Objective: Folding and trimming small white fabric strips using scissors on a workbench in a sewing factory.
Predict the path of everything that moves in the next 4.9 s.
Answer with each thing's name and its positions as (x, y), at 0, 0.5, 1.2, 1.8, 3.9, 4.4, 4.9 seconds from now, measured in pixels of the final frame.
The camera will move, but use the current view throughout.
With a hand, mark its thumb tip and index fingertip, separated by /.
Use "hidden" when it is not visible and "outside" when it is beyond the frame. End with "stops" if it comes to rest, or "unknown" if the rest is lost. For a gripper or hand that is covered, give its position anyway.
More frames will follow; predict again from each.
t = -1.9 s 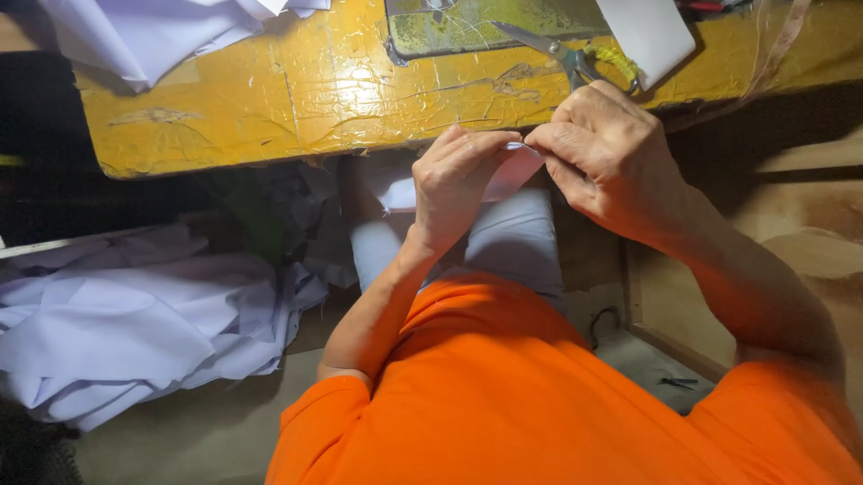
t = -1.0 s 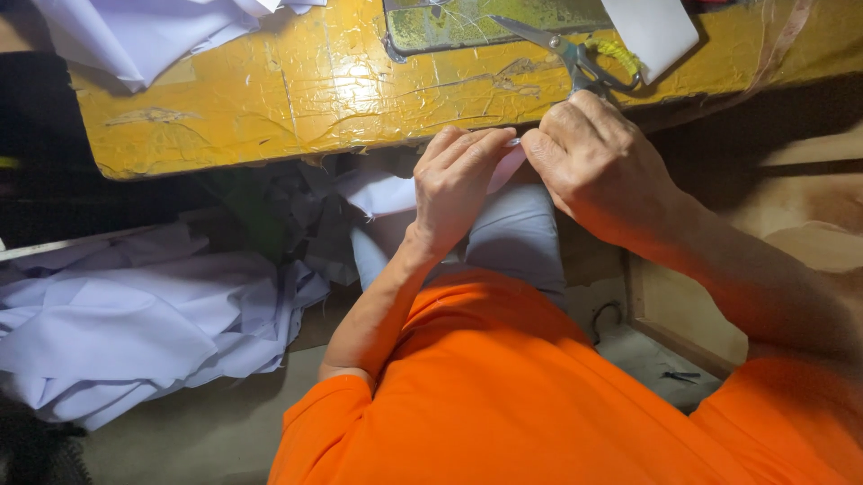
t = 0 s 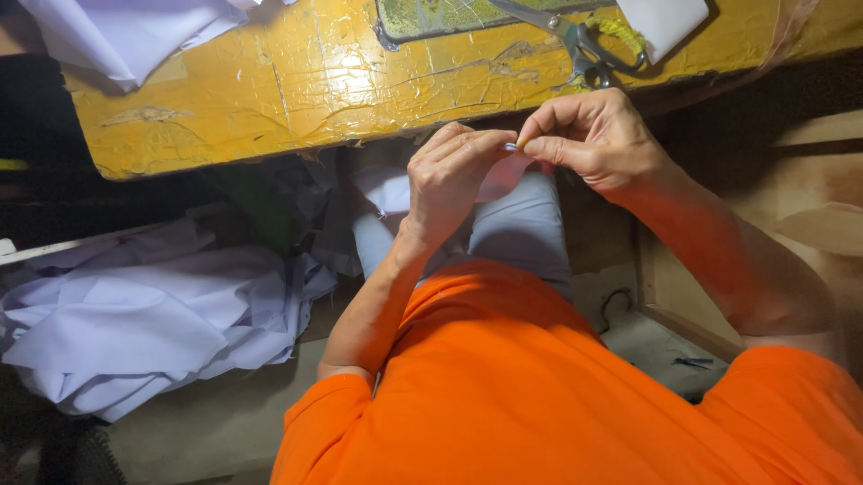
white fabric strip: (485, 185) (484, 186) (407, 204) (484, 192) (513, 101) (520, 108) (507, 113)
left hand: (512, 143)/(512, 139) (504, 143)/(505, 141) (508, 143)/(512, 141) (511, 153)/(508, 151) (503, 34)/(513, 21) (506, 1)/outside (472, 0)/outside

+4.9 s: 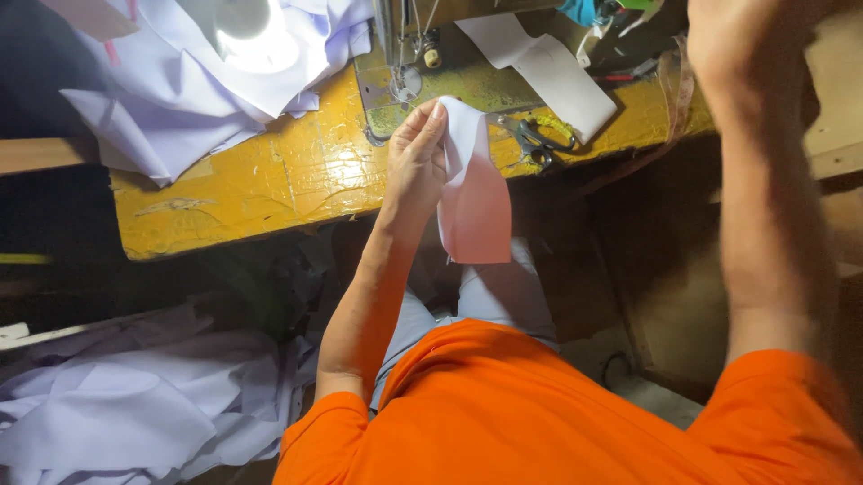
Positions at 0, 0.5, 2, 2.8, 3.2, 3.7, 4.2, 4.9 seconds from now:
white fabric strip: (473, 186) (472, 197) (439, 223) (425, 212) (438, 202) (441, 215) (439, 233) (436, 226)
left hand: (438, 109)/(449, 102) (465, 151)/(412, 67) (389, 130)/(407, 91) (399, 151)/(397, 119) (407, 168)/(427, 137) (424, 169)/(432, 149) (417, 196)/(434, 171) (393, 186)/(430, 157)
right hand: (677, 6)/(684, 17) (479, 141)/(507, 158) (431, 171)/(463, 189) (436, 194)/(443, 195) (449, 180)/(453, 171) (448, 200)/(453, 195) (448, 217)/(460, 221) (450, 198)/(460, 207)

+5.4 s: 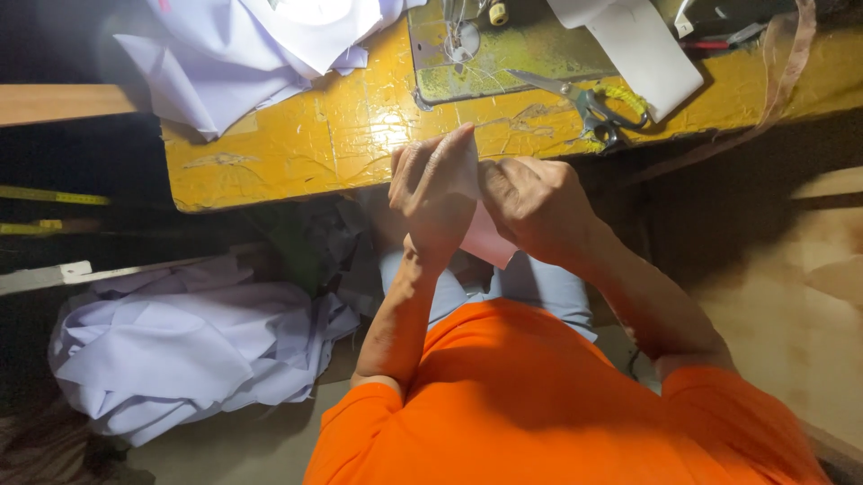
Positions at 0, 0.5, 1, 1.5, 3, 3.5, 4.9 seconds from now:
white fabric strip: (483, 216) (495, 190) (500, 193) (518, 177) (506, 190) (526, 177) (501, 225)
left hand: (446, 145)/(472, 128) (474, 222)/(479, 194) (490, 160)/(495, 154) (493, 204)/(498, 180) (491, 139)/(502, 132) (522, 194)/(507, 128) (487, 169)/(502, 151)
right hand: (488, 179)/(494, 184) (536, 163)/(498, 151) (540, 196)/(517, 151) (537, 141)/(541, 144) (538, 187)/(529, 143) (541, 141)/(533, 146) (519, 186)/(509, 183)

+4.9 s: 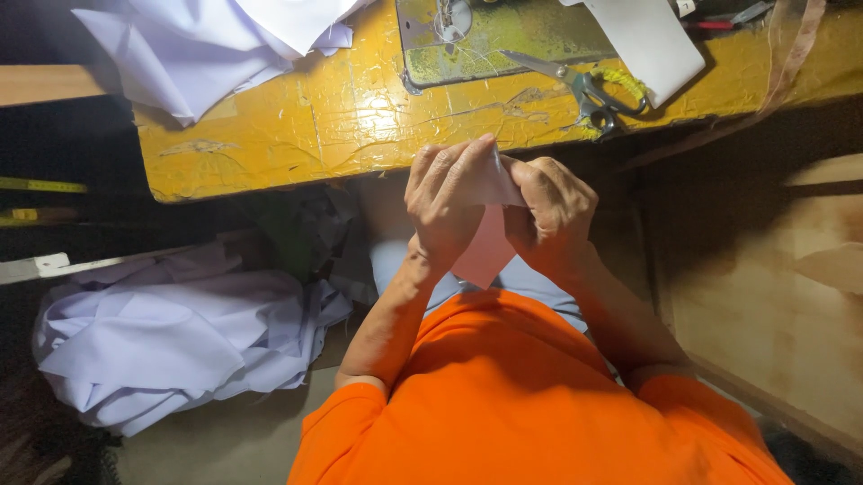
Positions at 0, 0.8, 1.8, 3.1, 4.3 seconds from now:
white fabric strip: (492, 216) (488, 225) (488, 233) (515, 211) (513, 201)
left hand: (477, 156)/(493, 138) (476, 162)/(496, 148) (469, 181)/(494, 164) (499, 209)/(510, 213) (495, 177)/(491, 134)
right hand: (511, 175)/(501, 171) (513, 184)/(502, 180) (511, 188)/(499, 168) (519, 180)/(522, 177) (512, 154)/(527, 173)

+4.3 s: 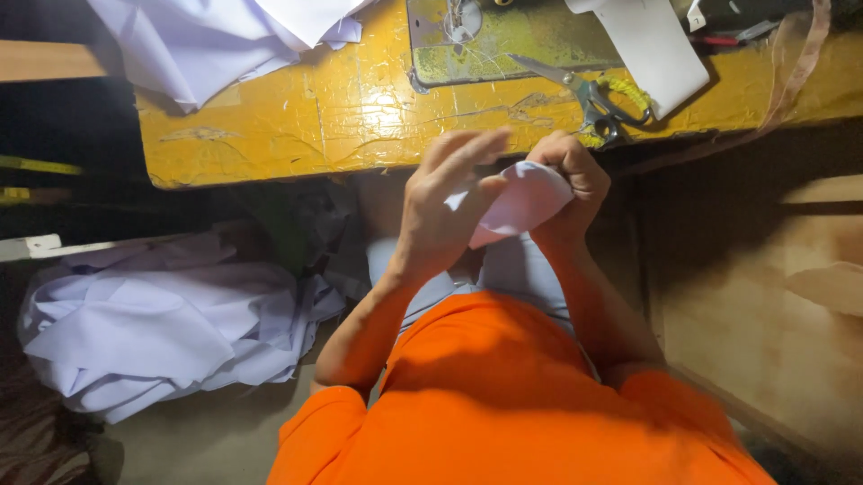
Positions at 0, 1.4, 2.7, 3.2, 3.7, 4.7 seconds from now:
white fabric strip: (520, 202) (505, 185) (432, 185) (404, 203) (433, 162) (407, 154)
left hand: (504, 177)/(504, 134) (496, 145)/(500, 140) (409, 268)/(381, 273) (406, 250)/(397, 244) (415, 166)/(428, 166) (383, 166)/(400, 164)
right hand: (520, 156)/(534, 175) (509, 149)/(515, 146) (651, 97)/(618, 111) (687, 125)/(628, 125) (590, 179)/(525, 164) (570, 174)/(502, 166)

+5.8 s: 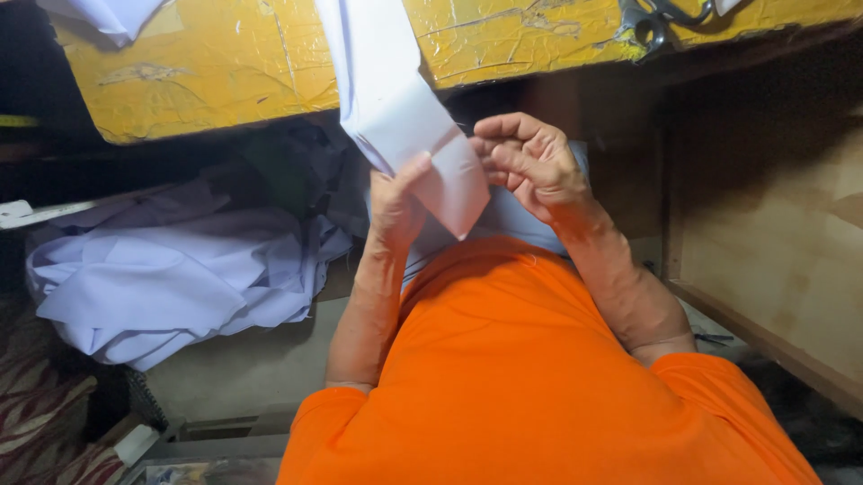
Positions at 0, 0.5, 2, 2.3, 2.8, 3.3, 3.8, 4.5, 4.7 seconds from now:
white fabric strip: (391, 108) (367, 113) (383, 105) (373, 106) (390, 61) (369, 86) (483, 233) stops
left hand: (426, 155)/(414, 127) (378, 141)/(372, 127) (380, 106)/(388, 110) (394, 186)/(403, 160) (424, 103)/(422, 75) (493, 191)/(458, 102) (467, 145)/(486, 142) (473, 160)/(484, 148) (475, 158)/(479, 146)
right hand: (495, 150)/(483, 129) (545, 125)/(505, 108) (452, 171)/(449, 150) (450, 158)/(452, 142) (487, 174)/(520, 83) (503, 119)/(508, 110) (494, 142)/(499, 130) (482, 153)/(480, 139) (480, 155)/(476, 142)

